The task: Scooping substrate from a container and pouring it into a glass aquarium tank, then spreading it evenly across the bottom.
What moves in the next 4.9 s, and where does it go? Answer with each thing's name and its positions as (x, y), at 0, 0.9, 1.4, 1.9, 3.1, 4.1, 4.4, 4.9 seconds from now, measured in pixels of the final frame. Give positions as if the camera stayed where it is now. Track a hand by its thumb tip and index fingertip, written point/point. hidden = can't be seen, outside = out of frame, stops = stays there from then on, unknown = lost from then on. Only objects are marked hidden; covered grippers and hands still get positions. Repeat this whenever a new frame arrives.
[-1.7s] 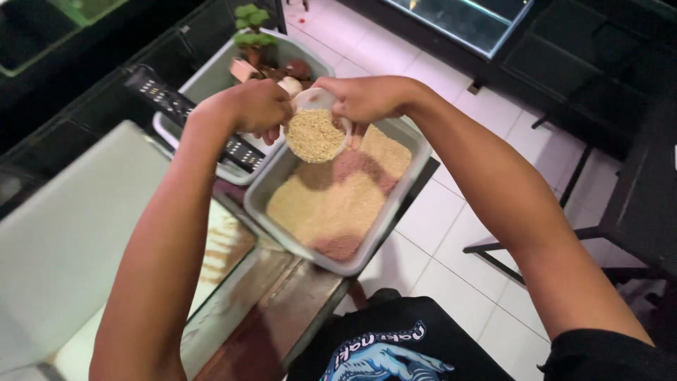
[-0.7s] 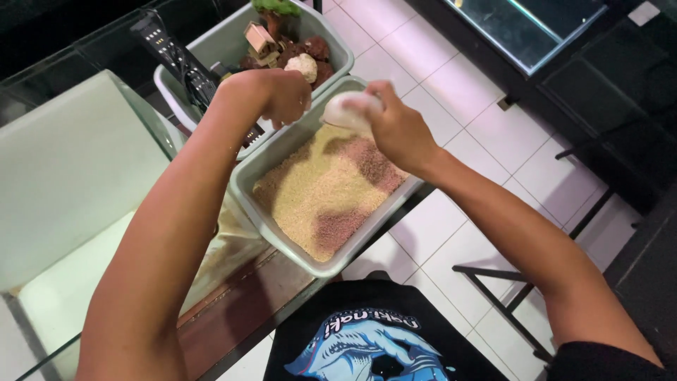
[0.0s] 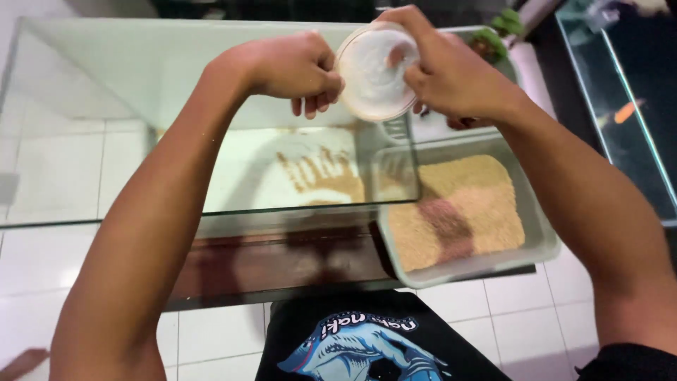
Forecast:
small translucent plastic cup: (378, 72) hidden hidden (324, 181) (516, 158) (529, 149) (509, 173) (439, 207)
left hand: (332, 87)/(321, 108) (217, 112)/(224, 109) (217, 104)/(233, 99) (236, 145)/(214, 144) (490, 132)/(477, 139) (505, 157)/(488, 145) (502, 145)/(485, 135) (483, 136)/(474, 133)
right hand: (419, 67)/(379, 30) (295, 206)/(269, 220) (331, 205)/(321, 218) (327, 168)/(300, 178) (537, 157)/(516, 130) (554, 159)/(547, 134) (524, 185)/(530, 159) (453, 205)/(449, 185)

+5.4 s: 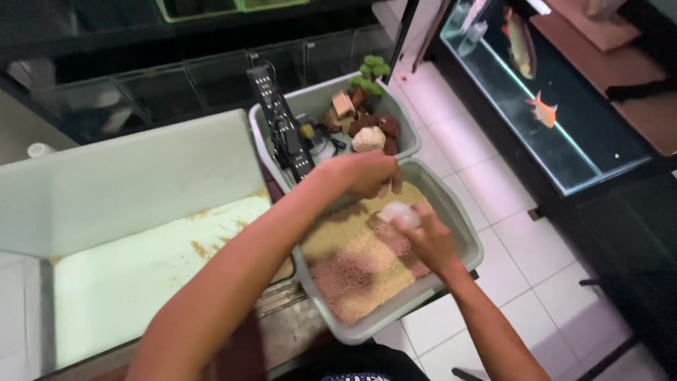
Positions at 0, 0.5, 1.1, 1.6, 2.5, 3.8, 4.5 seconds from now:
small translucent plastic cup: (400, 217) (385, 198) (173, 218) hidden hidden (198, 217) (414, 204)
left hand: (377, 195)/(395, 194) (373, 181)/(380, 163) (134, 216)/(142, 208) (138, 237)/(143, 227) (98, 231)/(105, 217) (143, 211)/(149, 225) (375, 207)/(376, 202)
right hand: (415, 227)/(398, 220) (405, 213)/(411, 168) (201, 204)/(155, 182) (201, 236)/(175, 254) (260, 275)/(247, 281) (230, 203)/(203, 175) (426, 214)/(413, 201)

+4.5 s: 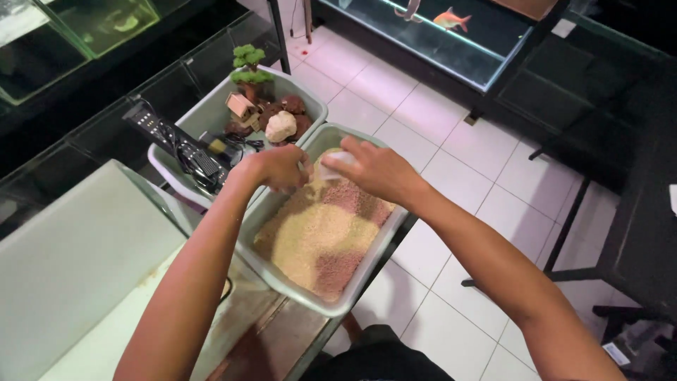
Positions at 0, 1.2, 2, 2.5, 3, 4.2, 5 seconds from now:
small translucent plastic cup: (332, 164) (30, 340) (36, 355) (30, 366) (23, 377) (28, 364) (36, 363)
left hand: (305, 184)/(305, 179) outside/(26, 333) outside/(13, 374) outside/(6, 380) outside outside/(9, 380) outside/(13, 376)
right hand: (348, 168)/(331, 161) (46, 328)/(8, 304) (241, 290)/(202, 307) (221, 299)/(197, 301) (204, 278)/(186, 281) (241, 250)/(223, 237) (216, 252)/(210, 232)

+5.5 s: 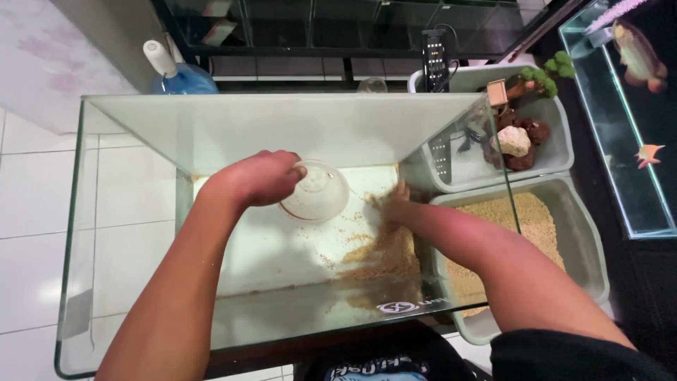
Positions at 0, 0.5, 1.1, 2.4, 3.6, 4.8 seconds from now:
small translucent plastic cup: (314, 192) (318, 204) (314, 204) (300, 193) (297, 185) (320, 184)
left hand: (283, 171)/(286, 185) (295, 184)/(293, 196) (294, 186)/(290, 193) (276, 171)/(276, 181) (272, 174)/(277, 182) (304, 168)/(299, 184)
right hand: (383, 228)/(386, 209) (376, 226)/(376, 219) (363, 227)/(366, 224) (360, 231)/(354, 225) (344, 267)/(315, 270) (387, 247)/(378, 254)

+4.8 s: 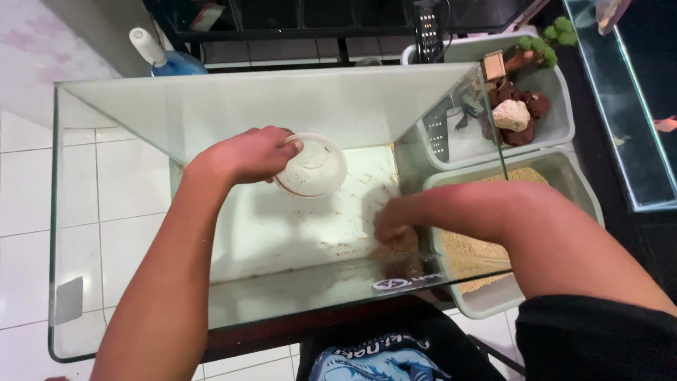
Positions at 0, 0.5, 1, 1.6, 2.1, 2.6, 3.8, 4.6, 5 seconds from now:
small translucent plastic cup: (311, 165) (302, 159) (302, 160) (311, 200) (409, 175) (553, 204) (522, 161) (334, 190) (333, 192)
left hand: (294, 148)/(290, 166) (279, 145)/(281, 159) (279, 143)/(280, 158) (291, 194)/(283, 199) (386, 164)/(389, 170) (544, 177)/(527, 190) (503, 135)/(478, 145) (312, 184)/(306, 191) (316, 180)/(309, 192)
right hand: (386, 230)/(378, 237) (409, 233)/(402, 236) (404, 248)/(404, 237) (370, 222)/(378, 218) (406, 170)/(408, 162) (579, 183)/(600, 187) (573, 182)/(566, 202) (378, 209)/(374, 211) (378, 197)/(383, 197)

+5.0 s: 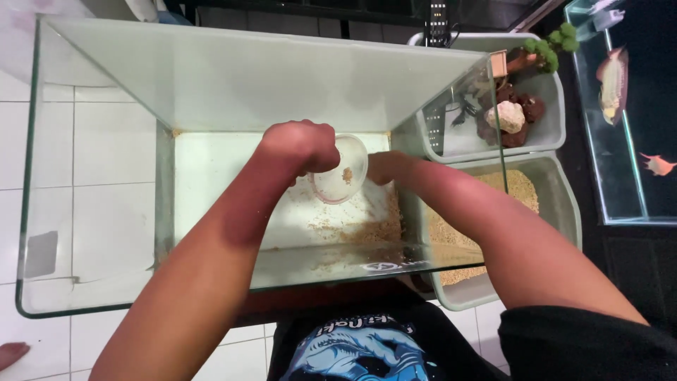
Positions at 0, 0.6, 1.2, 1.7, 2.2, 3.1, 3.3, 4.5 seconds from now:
small translucent plastic cup: (337, 168) (343, 173) (346, 172) (351, 166) (352, 176) (497, 146) (562, 170) (575, 194)
left hand: (322, 153)/(312, 166) (328, 165)/(315, 169) (326, 163)/(318, 166) (336, 146)/(328, 153) (340, 161)/(328, 175) (466, 127)/(467, 142) (548, 143)/(532, 155) (561, 192)/(596, 186)
right hand: (374, 181)/(379, 182) (386, 226)/(390, 225) (387, 228)/(381, 233) (402, 235)/(404, 232) (403, 244)/(405, 238) (490, 114)/(484, 124) (569, 148)/(587, 157) (584, 222)/(578, 217)

